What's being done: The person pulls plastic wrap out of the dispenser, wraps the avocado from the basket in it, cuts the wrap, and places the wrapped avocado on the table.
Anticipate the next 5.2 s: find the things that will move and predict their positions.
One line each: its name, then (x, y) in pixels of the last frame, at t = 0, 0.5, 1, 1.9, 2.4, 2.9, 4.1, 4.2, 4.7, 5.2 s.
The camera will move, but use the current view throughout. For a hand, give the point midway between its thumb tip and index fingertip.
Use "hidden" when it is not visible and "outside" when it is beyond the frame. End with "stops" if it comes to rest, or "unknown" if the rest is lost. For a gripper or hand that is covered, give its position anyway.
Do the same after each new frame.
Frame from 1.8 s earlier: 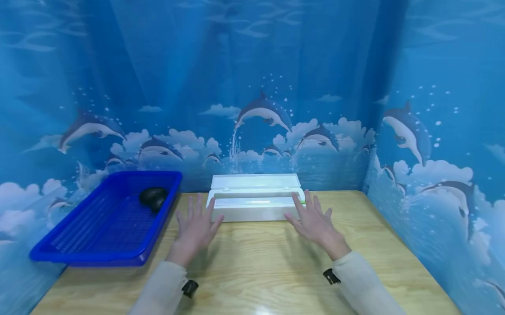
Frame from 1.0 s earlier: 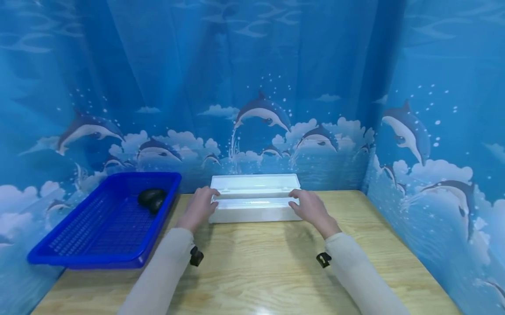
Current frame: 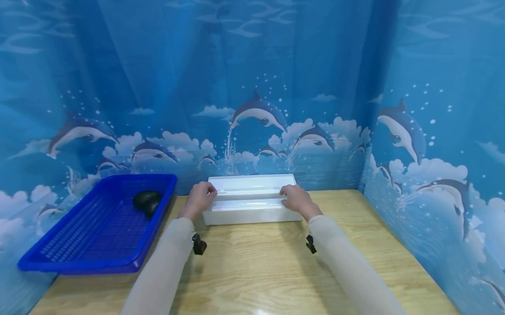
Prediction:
clear plastic wrap sheet: (249, 202) (249, 200) (249, 200) (250, 194) (251, 192) (251, 190) stops
left hand: (216, 193) (214, 191) (213, 190) (212, 184) (210, 180) (208, 177) stops
right hand: (280, 198) (282, 196) (283, 199) (284, 187) (286, 183) (286, 177) (287, 172) stops

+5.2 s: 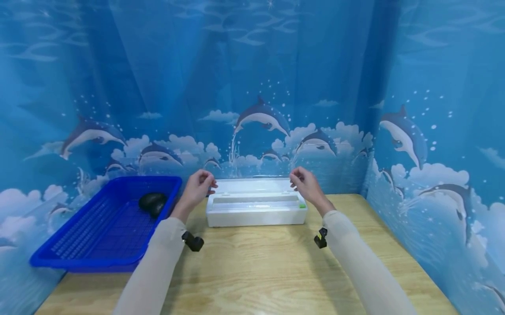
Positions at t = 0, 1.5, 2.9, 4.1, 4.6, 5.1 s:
clear plastic wrap sheet: (254, 190) (254, 180) (253, 170) (255, 181) (256, 207) (255, 227)
left hand: (211, 176) (208, 158) (202, 142) (205, 164) (213, 200) (208, 229)
right hand: (289, 176) (293, 155) (295, 139) (299, 168) (296, 205) (298, 237)

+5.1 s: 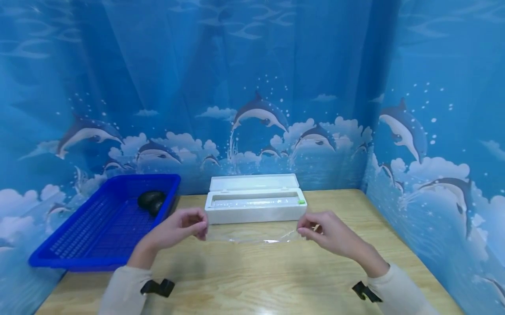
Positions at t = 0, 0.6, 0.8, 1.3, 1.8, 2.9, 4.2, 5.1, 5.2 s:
clear plastic wrap sheet: (254, 224) (256, 236) (257, 240) (257, 247) stops
left hand: (207, 227) (206, 262) (207, 271) (207, 283) (209, 284) (209, 288) (208, 278) (204, 238) (201, 233)
right hand: (297, 234) (301, 264) (301, 271) (303, 285) (304, 285) (311, 296) (311, 279) (306, 201) (305, 200)

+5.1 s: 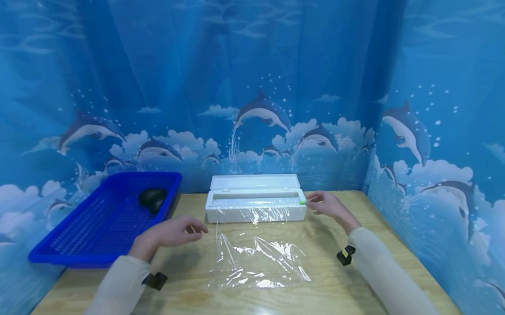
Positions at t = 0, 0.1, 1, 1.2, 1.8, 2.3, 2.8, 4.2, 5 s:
dark green avocado: (158, 203) (158, 203) (158, 203) (158, 203) (157, 203) (157, 201) (157, 201) (152, 193) (192, 201)
left hand: (205, 237) (201, 232) (157, 189) (157, 191) (158, 198) (160, 201) (160, 205) (155, 189) (192, 200)

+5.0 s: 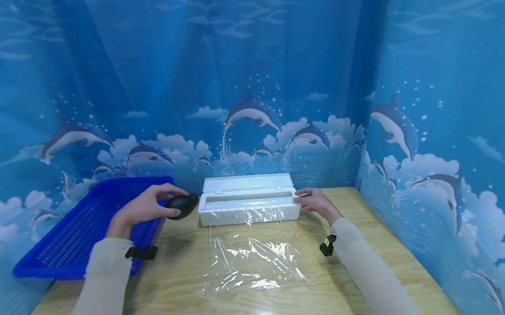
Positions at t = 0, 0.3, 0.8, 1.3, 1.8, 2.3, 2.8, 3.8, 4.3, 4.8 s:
dark green avocado: (181, 206) (200, 211) (224, 223) (242, 234) (251, 240) (254, 244) (256, 243) (257, 248) (261, 261) (283, 287)
left hand: (183, 204) (202, 209) (226, 224) (245, 236) (253, 244) (257, 248) (257, 246) (253, 244) (252, 248) (283, 278)

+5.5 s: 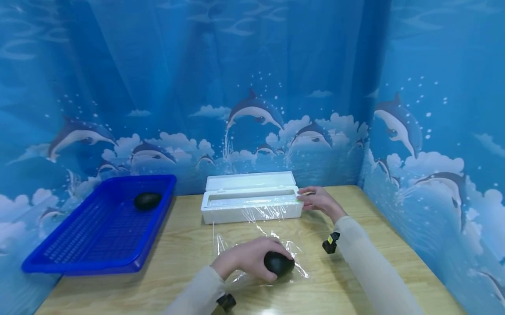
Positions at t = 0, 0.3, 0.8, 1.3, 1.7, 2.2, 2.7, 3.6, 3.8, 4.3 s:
dark green avocado: (279, 262) (262, 245) (257, 242) stops
left hand: (282, 270) (266, 251) (262, 248) (257, 243) (237, 255) (236, 288) (234, 291) (235, 289) (234, 288) (229, 285)
right hand: (297, 196) (297, 196) (297, 195) (298, 194) (290, 236) (299, 282) (299, 279) (305, 275) (303, 271) (309, 275)

